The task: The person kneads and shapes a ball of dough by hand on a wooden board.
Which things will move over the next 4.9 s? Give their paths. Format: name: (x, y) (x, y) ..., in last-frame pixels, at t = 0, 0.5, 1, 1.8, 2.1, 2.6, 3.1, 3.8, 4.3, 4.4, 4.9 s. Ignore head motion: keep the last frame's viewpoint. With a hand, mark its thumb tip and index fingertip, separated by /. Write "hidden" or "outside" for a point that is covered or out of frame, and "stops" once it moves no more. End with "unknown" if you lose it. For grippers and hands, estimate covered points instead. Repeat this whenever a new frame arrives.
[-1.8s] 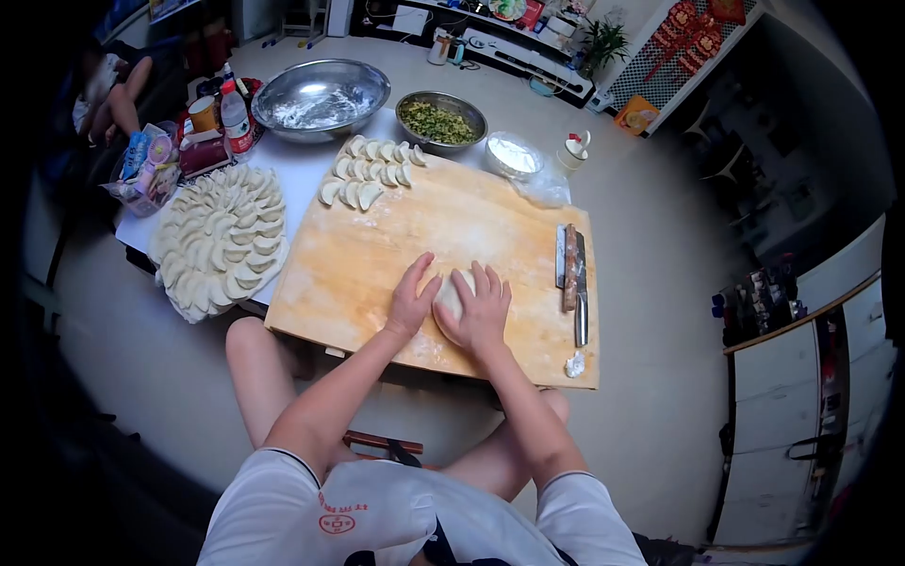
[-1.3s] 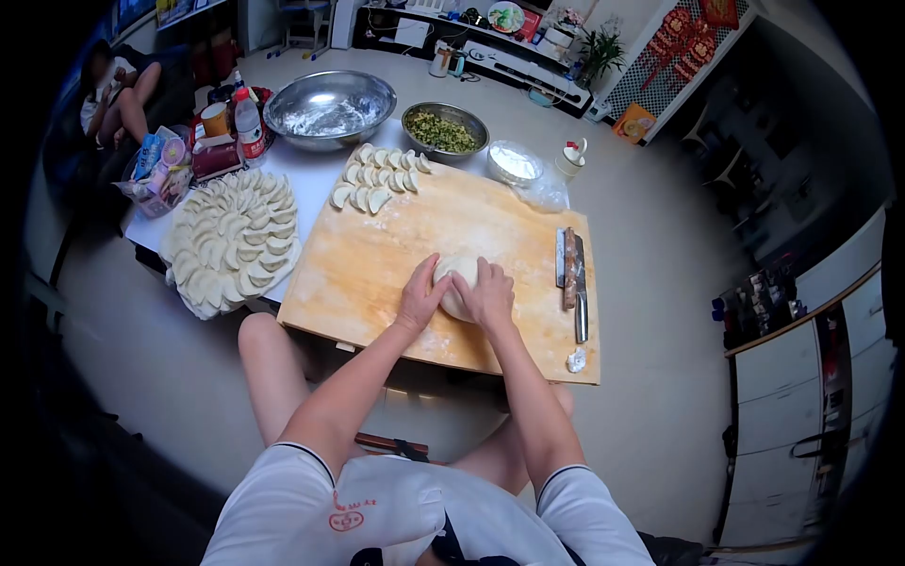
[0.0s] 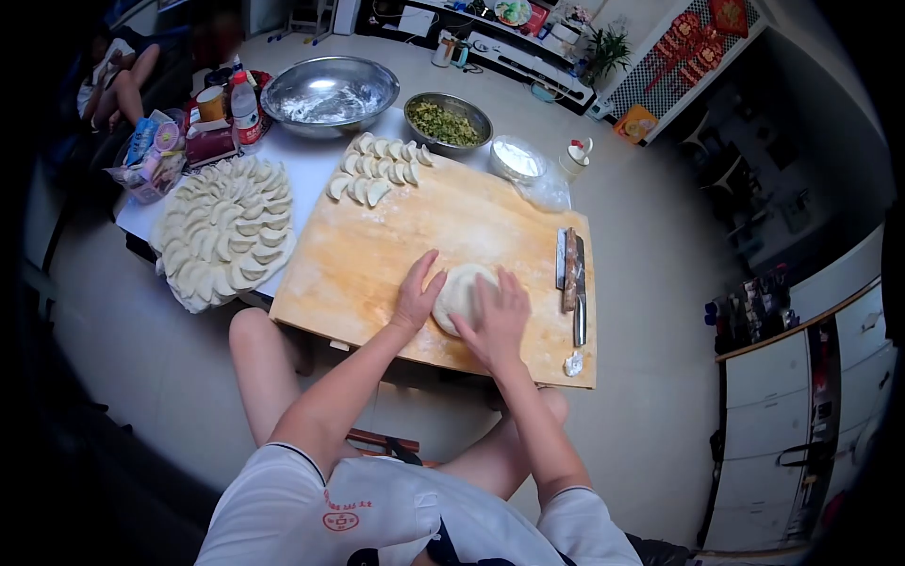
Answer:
ball of white dough: (465, 300) (461, 270) (465, 290) (467, 307) (460, 293) (460, 285) (466, 289) (462, 300) (454, 271) (452, 282) (461, 292)
right hand: (455, 314)/(476, 281) (459, 249)/(482, 241) (452, 301)/(469, 270) (466, 330)/(492, 305) (441, 284)/(460, 256) (450, 303)/(480, 278) (452, 281)/(465, 254) (466, 317)/(491, 286) (452, 253)/(474, 242) (449, 276)/(475, 256) (441, 297)/(449, 265)

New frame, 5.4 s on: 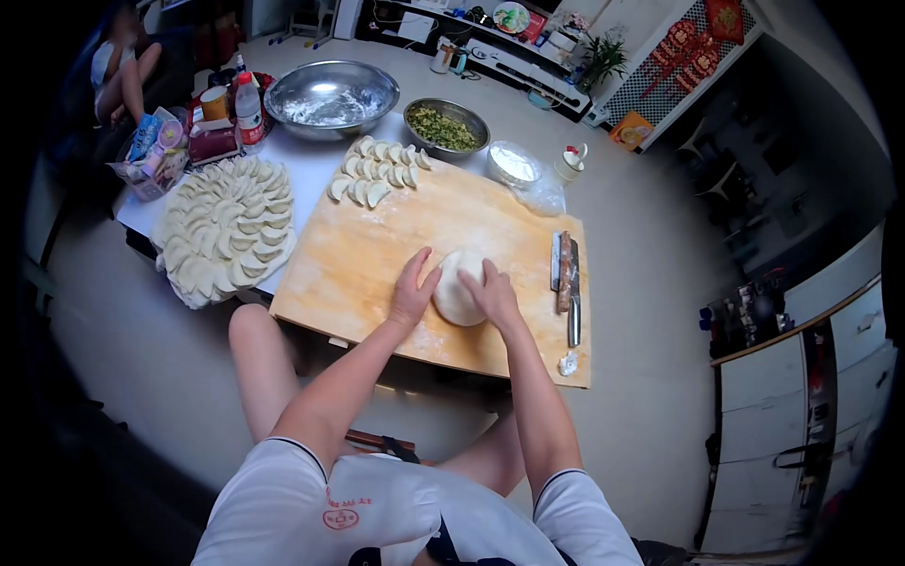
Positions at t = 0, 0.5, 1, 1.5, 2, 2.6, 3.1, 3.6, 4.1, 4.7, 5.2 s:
ball of white dough: (462, 287) (454, 292) (458, 294) (454, 288) (460, 302) (462, 280) (462, 315) (462, 276) (463, 307) (450, 283) (454, 298)
right hand: (462, 273)/(485, 263) (438, 287)/(452, 262) (451, 302)/(481, 289) (440, 269)/(450, 255) (458, 311)/(485, 302) (468, 246)/(473, 251) (462, 337)/(486, 317) (465, 246)/(478, 251) (459, 331)/(480, 298) (441, 267)/(463, 253) (435, 298)/(452, 268)

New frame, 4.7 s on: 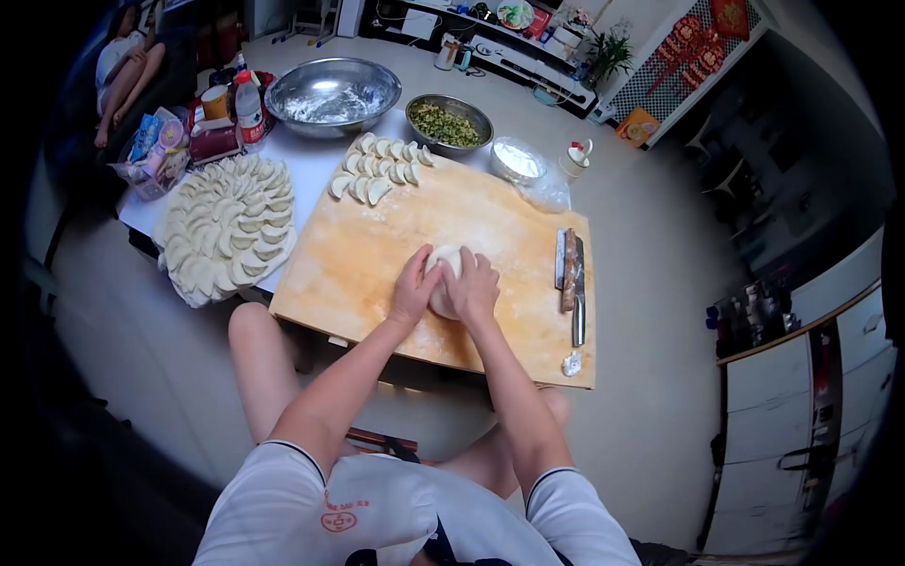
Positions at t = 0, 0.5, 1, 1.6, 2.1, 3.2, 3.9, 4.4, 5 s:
ball of white dough: (451, 282) (455, 296) (455, 284) (457, 266) (459, 274) (444, 278) (396, 286) (420, 246) (394, 279)
left hand: (437, 266)/(430, 247) (435, 265)/(429, 244) (434, 266)/(427, 247) (437, 269)/(429, 248) (431, 266)/(424, 246) (430, 294)/(421, 259) (384, 240)/(387, 229) (382, 227)/(390, 221) (376, 224)/(387, 221)
right hand: (442, 265)/(465, 250) (435, 296)/(452, 266) (447, 282)/(477, 261) (440, 252)/(460, 236) (449, 311)/(476, 272) (431, 268)/(457, 243) (407, 287)/(438, 269) (422, 223)/(440, 223) (376, 279)/(392, 243)

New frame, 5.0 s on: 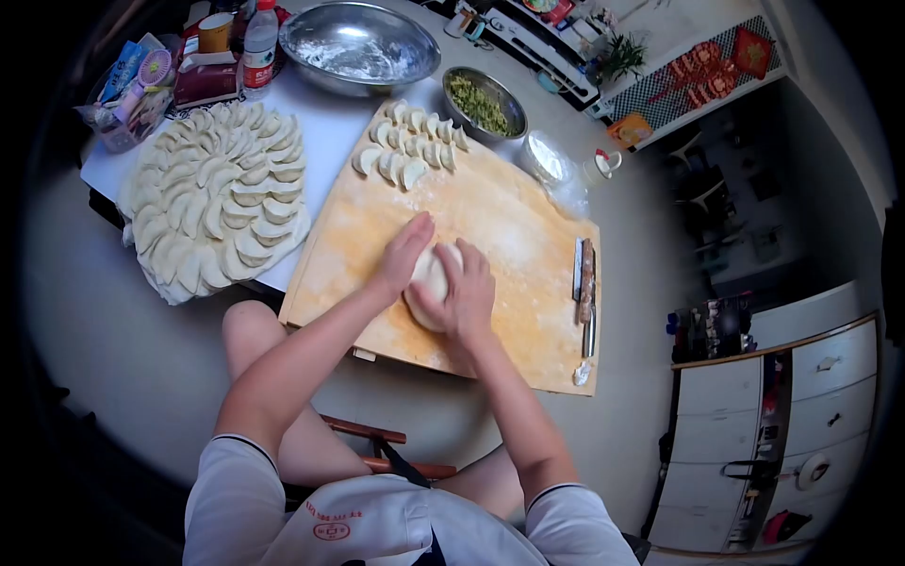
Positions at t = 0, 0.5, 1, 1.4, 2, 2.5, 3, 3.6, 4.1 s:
ball of white dough: (438, 287) (454, 270) (460, 259) (449, 284) (463, 260) (442, 317) (464, 257) (435, 298) (442, 273)
left hand: (428, 223)/(428, 214) (450, 247)/(442, 220) (444, 241)/(438, 220) (439, 235)/(433, 221) (444, 246)/(437, 227) (437, 236)/(430, 224) (437, 233)/(432, 223) (426, 227)/(426, 218) (425, 230)/(424, 221)
right hand: (417, 286)/(441, 245) (453, 272)/(484, 251) (444, 235)/(462, 222) (446, 293)/(479, 270) (466, 232)/(471, 229) (438, 345)/(473, 303) (482, 223)/(468, 235) (415, 294)/(434, 259) (444, 263)/(471, 245)

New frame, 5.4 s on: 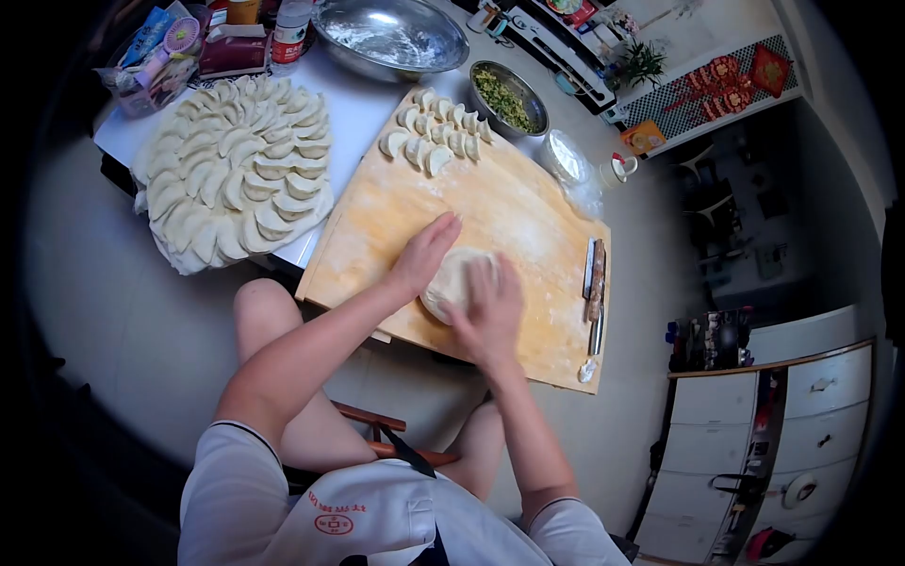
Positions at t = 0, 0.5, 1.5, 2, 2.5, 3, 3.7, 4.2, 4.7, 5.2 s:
ball of white dough: (460, 287) (474, 249) (474, 256) (456, 284) (465, 264) (453, 282) (460, 296) (474, 249) (456, 286) (472, 248)
left hand: (457, 223)/(451, 215) (452, 212)/(447, 205) (466, 240)/(454, 219) (459, 228)/(452, 213) (455, 224)/(451, 212) (455, 224)/(450, 211) (456, 225)/(448, 208) (450, 218)/(441, 203) stops
right hand: (447, 300)/(475, 262) (473, 226)/(498, 220) (484, 229)/(498, 220) (437, 281)/(459, 247) (479, 252)/(495, 241) (433, 272)/(452, 240) (471, 314)/(504, 283) (476, 212)/(481, 211) (470, 311)/(511, 278) (476, 217)/(487, 213)

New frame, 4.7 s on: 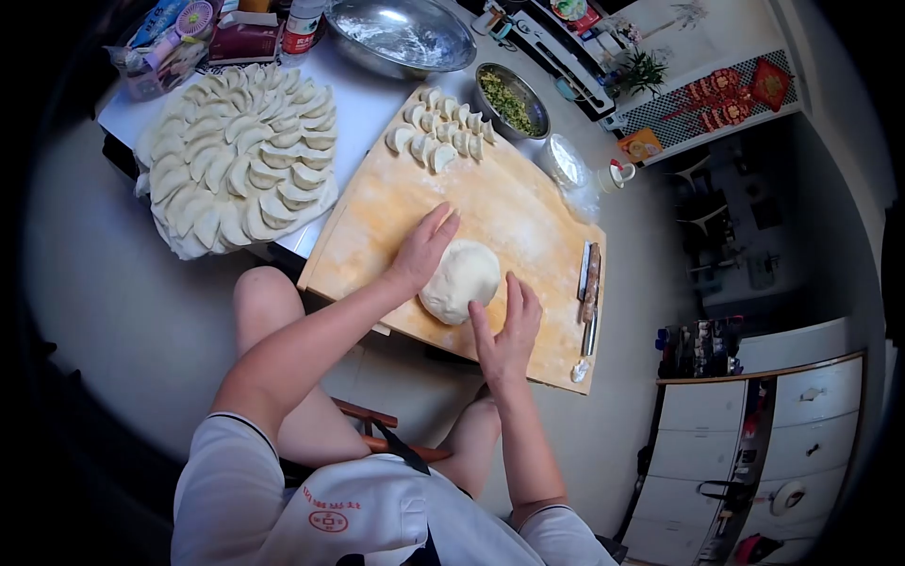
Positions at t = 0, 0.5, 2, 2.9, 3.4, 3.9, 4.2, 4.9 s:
ball of white dough: (458, 280) (473, 244) (484, 298) (484, 312) (479, 292) (474, 294) (477, 294) (491, 302)
left hand: (454, 217)/(445, 206) (448, 214)/(441, 202) (468, 302)/(469, 270) (480, 320)/(476, 281) (473, 300)/(463, 262) (482, 268)/(479, 249) (485, 269)/(475, 247) (495, 275)/(494, 258)
right hand: (471, 305)/(512, 274) (479, 214)/(488, 211) (483, 301)/(509, 278) (492, 310)/(513, 293) (495, 294)/(508, 278) (490, 276)/(506, 264) (492, 274)/(501, 262) (504, 296)/(514, 284)

